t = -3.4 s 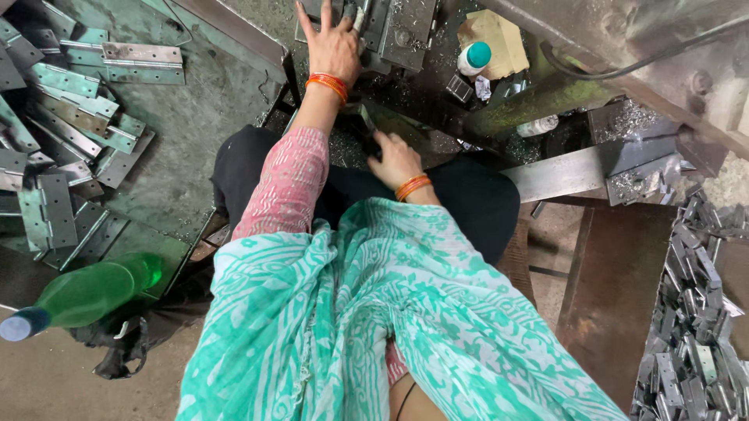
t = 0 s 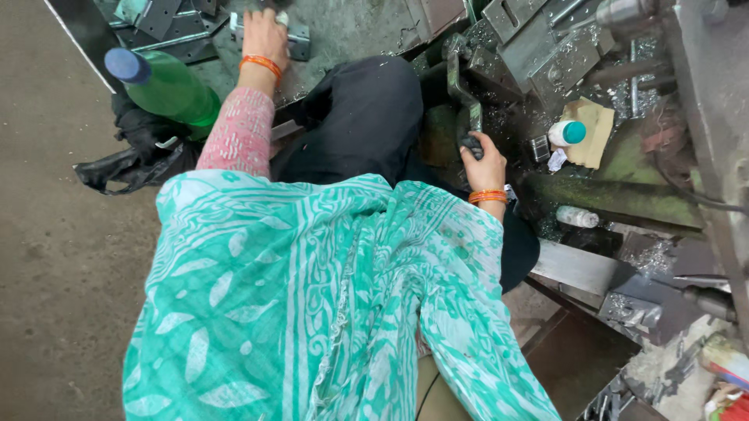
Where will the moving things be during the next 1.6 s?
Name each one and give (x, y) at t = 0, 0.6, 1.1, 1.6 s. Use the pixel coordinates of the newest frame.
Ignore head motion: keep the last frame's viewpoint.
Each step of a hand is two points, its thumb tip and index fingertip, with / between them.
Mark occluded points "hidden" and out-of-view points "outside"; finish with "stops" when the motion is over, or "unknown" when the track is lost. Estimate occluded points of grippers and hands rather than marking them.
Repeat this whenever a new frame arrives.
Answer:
metal crank handle with black grip: (467, 103) (467, 118) (465, 120) (453, 127)
steel hinge with holes: (276, 36) (309, 72) (300, 69) (300, 69)
left hand: (290, 33)/(286, 17) (305, 81)/(297, 33) unknown
right hand: (463, 148)/(472, 133) (459, 151)/(469, 135) (453, 155)/(463, 138) (446, 157)/(461, 138)

